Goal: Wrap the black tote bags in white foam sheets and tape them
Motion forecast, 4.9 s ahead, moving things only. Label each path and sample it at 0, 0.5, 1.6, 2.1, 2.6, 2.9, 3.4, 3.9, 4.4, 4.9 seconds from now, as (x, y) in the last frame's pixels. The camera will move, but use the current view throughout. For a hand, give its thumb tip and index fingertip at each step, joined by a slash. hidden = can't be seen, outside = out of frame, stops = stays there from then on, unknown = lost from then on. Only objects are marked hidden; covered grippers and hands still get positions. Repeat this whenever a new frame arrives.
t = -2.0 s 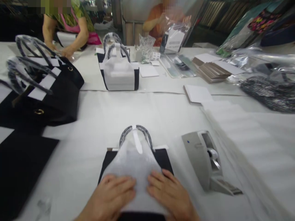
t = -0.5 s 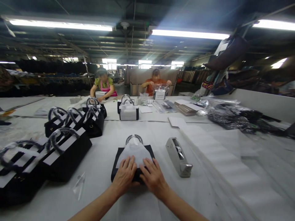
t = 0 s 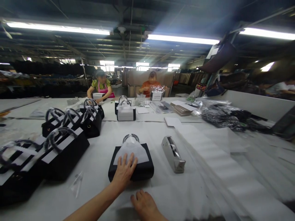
white foam sheet: (131, 154) (133, 154) (135, 162) (134, 162) (135, 161) (136, 159) (135, 158) (133, 161) stops
left hand: (132, 179)/(138, 158) (131, 172)/(139, 157) (129, 171)/(134, 155) (131, 160)/(131, 162) (138, 163)/(138, 160) (138, 160)/(135, 161) (129, 169)/(135, 168) (131, 169)/(129, 158) (124, 155)/(123, 162) (144, 179)/(138, 157)
right hand: (135, 199)/(135, 200) (134, 209)/(132, 212) (134, 160)/(139, 159) (135, 161)/(140, 162) (137, 160)/(141, 162) (138, 162)/(142, 164) (137, 159)/(142, 161) (135, 158)/(140, 158) (133, 155)/(140, 158) (133, 156)/(140, 159)

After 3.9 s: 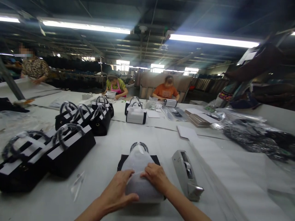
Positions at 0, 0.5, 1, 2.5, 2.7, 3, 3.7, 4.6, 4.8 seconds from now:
strip of clear tape: hidden hidden hidden (196, 184) (204, 196) (203, 211) (203, 205) (173, 186) (166, 182)
left hand: (135, 189)/(135, 173) (129, 166)/(127, 174) (149, 203)/(145, 174) unknown
right hand: (141, 174)/(147, 175) (139, 169)/(147, 174) (139, 169)/(147, 175) (200, 177)/(198, 185) (208, 193)/(207, 199) (207, 211)/(204, 218) (206, 205)/(204, 216) outside (164, 195)/(162, 202)

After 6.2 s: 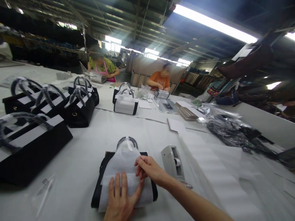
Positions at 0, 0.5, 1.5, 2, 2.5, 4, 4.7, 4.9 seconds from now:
strip of clear tape: hidden hidden (184, 175) (193, 196) (192, 206) (112, 182) (115, 176) (115, 176)
left hand: (138, 201)/(144, 181) (116, 201)/(122, 181) (119, 201)/(121, 183) (118, 203)/(120, 184) (118, 200)/(120, 183) (109, 187)/(114, 171) (102, 193)/(116, 182) (103, 193)/(116, 182)
right hand: (138, 155)/(136, 164) (135, 162)/(133, 170) (187, 177)/(187, 184) (197, 195)/(196, 200) (194, 206)/(189, 211) (117, 182)/(115, 185) (114, 178)/(117, 172) (114, 176)/(114, 169)

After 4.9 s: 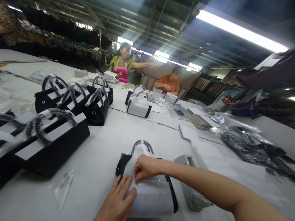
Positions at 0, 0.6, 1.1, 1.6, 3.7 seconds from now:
black tote bag: (147, 185) (147, 185) (147, 185) (148, 189) (150, 156)
white foam sheet: (148, 186) (148, 186) (148, 186) (149, 185) (149, 155)
strip of clear tape: (136, 182) (138, 171) hidden hidden hidden
left hand: (123, 199)/(136, 188) (123, 196)/(135, 188) (139, 184)/(143, 177) (143, 196)/(143, 176) (136, 160)/(138, 150)
right hand: (135, 183)/(134, 174) (138, 170)/(141, 160) (139, 168)/(142, 162) (151, 150)/(146, 144) (167, 164)/(159, 161)

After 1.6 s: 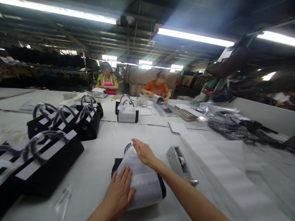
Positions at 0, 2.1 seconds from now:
black tote bag: (139, 181) (137, 153)
white foam sheet: (140, 178) (137, 153)
left hand: (133, 187)/(133, 171) (123, 158)/(126, 150)
right hand: (133, 146)/(131, 143) (150, 155)/(147, 156)

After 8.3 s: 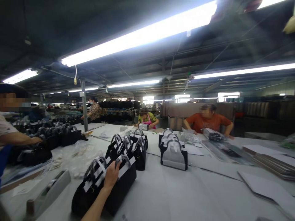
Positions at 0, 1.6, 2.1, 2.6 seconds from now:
black tote bag: (121, 183) outside outside outside
left hand: (120, 161)/(119, 166) (185, 190)/(184, 199) (181, 193)/(181, 203) (186, 187)/(187, 191)

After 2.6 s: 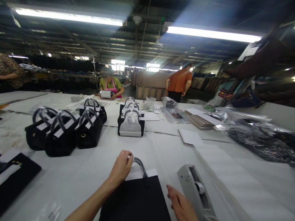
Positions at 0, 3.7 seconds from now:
left hand: (133, 157)/(134, 158) (139, 170)/(137, 170)
right hand: (168, 186)/(162, 185) (142, 181)/(139, 182)

